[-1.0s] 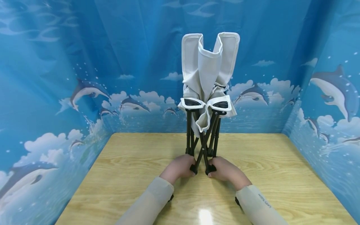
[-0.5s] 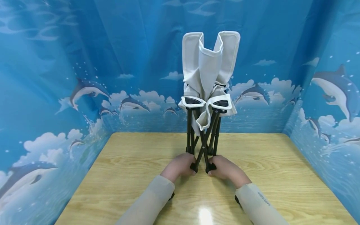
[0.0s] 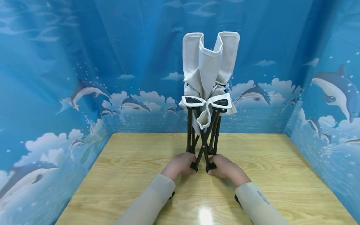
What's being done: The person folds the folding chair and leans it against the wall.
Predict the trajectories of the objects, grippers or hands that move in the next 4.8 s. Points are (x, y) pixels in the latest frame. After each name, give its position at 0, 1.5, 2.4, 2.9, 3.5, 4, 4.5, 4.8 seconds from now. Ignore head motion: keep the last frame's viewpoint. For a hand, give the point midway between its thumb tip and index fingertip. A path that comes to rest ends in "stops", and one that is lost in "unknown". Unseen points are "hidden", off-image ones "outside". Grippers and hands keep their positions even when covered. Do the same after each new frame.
white folding chair with black legs: (207, 100) (206, 98) (206, 96) (206, 95) (207, 94) stops
left hand: (194, 171) (195, 166) (195, 163) (195, 162) (195, 160) (195, 158) stops
right hand: (207, 169) (207, 164) (206, 162) (206, 160) (206, 158) (206, 157) stops

